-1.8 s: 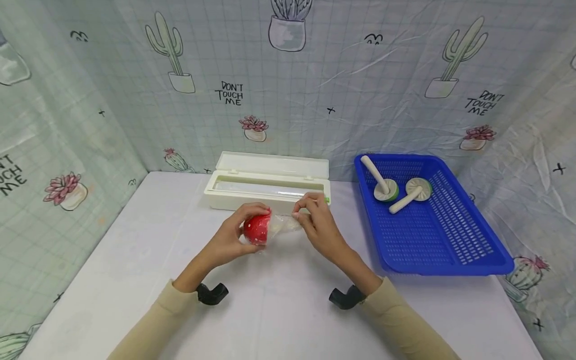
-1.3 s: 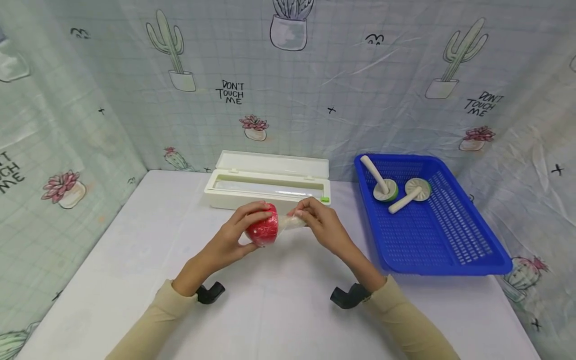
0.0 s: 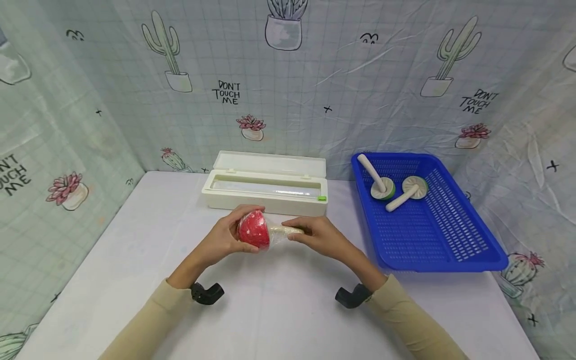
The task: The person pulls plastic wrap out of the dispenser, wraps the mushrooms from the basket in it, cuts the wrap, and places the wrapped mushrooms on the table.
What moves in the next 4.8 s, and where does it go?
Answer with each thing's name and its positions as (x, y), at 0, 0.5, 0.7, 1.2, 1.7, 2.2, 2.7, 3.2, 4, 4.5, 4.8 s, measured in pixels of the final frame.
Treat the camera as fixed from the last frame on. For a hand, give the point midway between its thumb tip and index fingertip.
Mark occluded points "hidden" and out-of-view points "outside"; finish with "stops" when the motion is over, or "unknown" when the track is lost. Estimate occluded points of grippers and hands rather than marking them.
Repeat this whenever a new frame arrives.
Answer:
red-capped mushroom in plastic wrap: (265, 230) (266, 226) (266, 225) (271, 224) (277, 224) (277, 226) (276, 226) (273, 227) (272, 228) (269, 243) (266, 243)
left hand: (260, 230) (258, 225) (258, 226) (259, 230) (265, 236) (265, 241) (264, 239) (262, 234) (261, 232) (260, 242) (256, 242)
right hand: (284, 232) (288, 229) (288, 229) (293, 227) (294, 226) (294, 228) (295, 228) (294, 230) (295, 232) (286, 246) (284, 244)

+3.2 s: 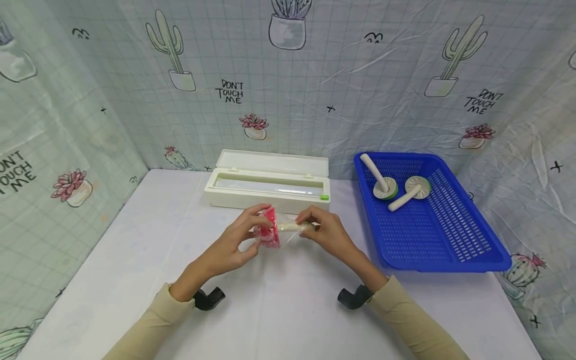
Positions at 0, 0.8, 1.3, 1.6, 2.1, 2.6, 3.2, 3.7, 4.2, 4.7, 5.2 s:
red-capped mushroom in plastic wrap: (276, 227) (277, 229) (271, 244) (269, 243) (255, 238) (240, 231) (213, 227) (184, 216) (170, 196) (177, 189) (177, 186)
left hand: (266, 235) (264, 232) (263, 242) (259, 242) (243, 239) (222, 232) (196, 224) (171, 209) (159, 186) (166, 181) (164, 181)
right hand: (297, 230) (298, 232) (289, 246) (287, 244) (275, 243) (254, 247) (232, 242) (196, 238) (172, 221) (167, 218) (187, 228)

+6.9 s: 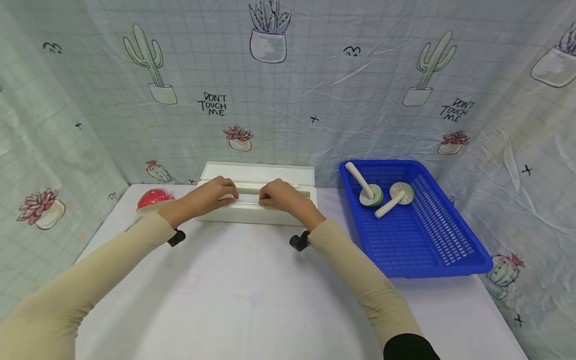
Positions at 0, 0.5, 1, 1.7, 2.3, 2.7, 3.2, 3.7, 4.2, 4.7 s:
sheet of clear plastic wrap: (248, 199) (249, 195) (255, 195) (256, 191) (253, 185) (253, 185) (244, 182) (244, 178) (245, 177) (247, 173)
left hand: (232, 202) (234, 192) (231, 185) (226, 176) (223, 164) (225, 190) (193, 168) (187, 153) (187, 148) (189, 141)
right hand: (258, 205) (256, 200) (275, 200) (280, 183) (279, 169) (276, 165) (276, 160) (280, 155) (285, 153) (292, 140)

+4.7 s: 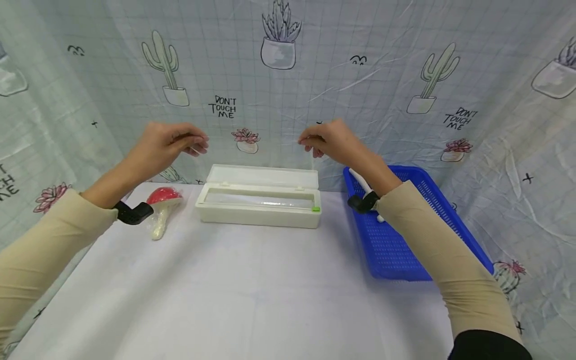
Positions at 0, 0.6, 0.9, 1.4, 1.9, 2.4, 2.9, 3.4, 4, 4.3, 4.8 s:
sheet of clear plastic wrap: (256, 174) (253, 166) (252, 163) (250, 169) (246, 214) (248, 260) (251, 266) (255, 266) (257, 262) stops
left hand: (202, 142) (192, 131) (188, 125) (181, 131) (167, 221) (184, 310) (207, 275) (210, 264) (216, 259) (214, 260) (207, 276)
right hand: (299, 143) (297, 128) (297, 124) (296, 134) (287, 244) (284, 322) (279, 319) (292, 271) (294, 257) (296, 258) (323, 226)

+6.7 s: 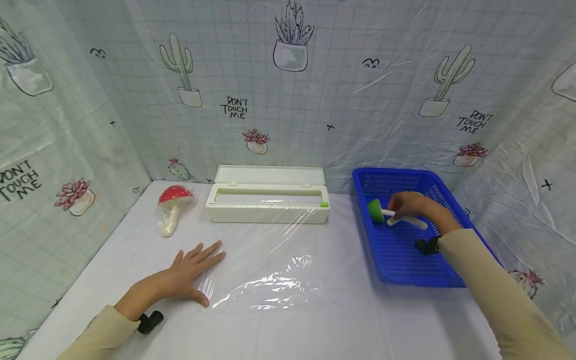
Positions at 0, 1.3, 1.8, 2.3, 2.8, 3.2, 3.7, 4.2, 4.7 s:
green-capped toy mushroom: (382, 211) (383, 202) (370, 203) (343, 218) (313, 231) (287, 244) (249, 257) (246, 264) (247, 262)
left hand: (215, 280) (215, 280) (215, 280) (215, 279) (214, 279) (214, 280) (215, 279) (216, 281) (221, 302)
right hand: (391, 216) (375, 204) (362, 206) (335, 222) (305, 236) (278, 249) (242, 260) (237, 267) (239, 265)

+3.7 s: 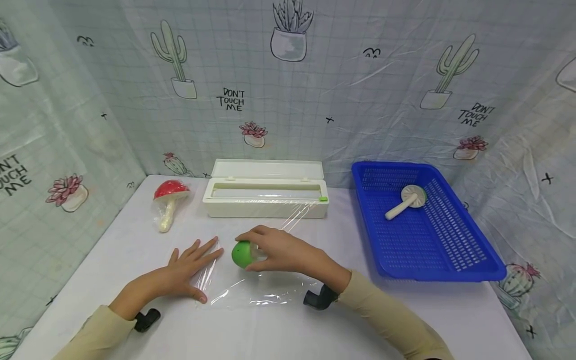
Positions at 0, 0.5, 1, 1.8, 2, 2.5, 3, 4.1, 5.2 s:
green-capped toy mushroom: (248, 254) (244, 260) (246, 259) (246, 258) (248, 254) (256, 243) (256, 243) (261, 233) (264, 211)
sheet of clear plastic wrap: (262, 257) (262, 257) (262, 257) (263, 254) (264, 253) (270, 236) (272, 228) (270, 222) (272, 207)
left hand: (213, 276) (214, 277) (219, 299) (225, 271) (236, 257) (242, 230) (247, 221) (248, 226) (236, 201)
right hand: (240, 256) (235, 264) (237, 261) (237, 259) (239, 254) (290, 280) (296, 230) (284, 235) (290, 214)

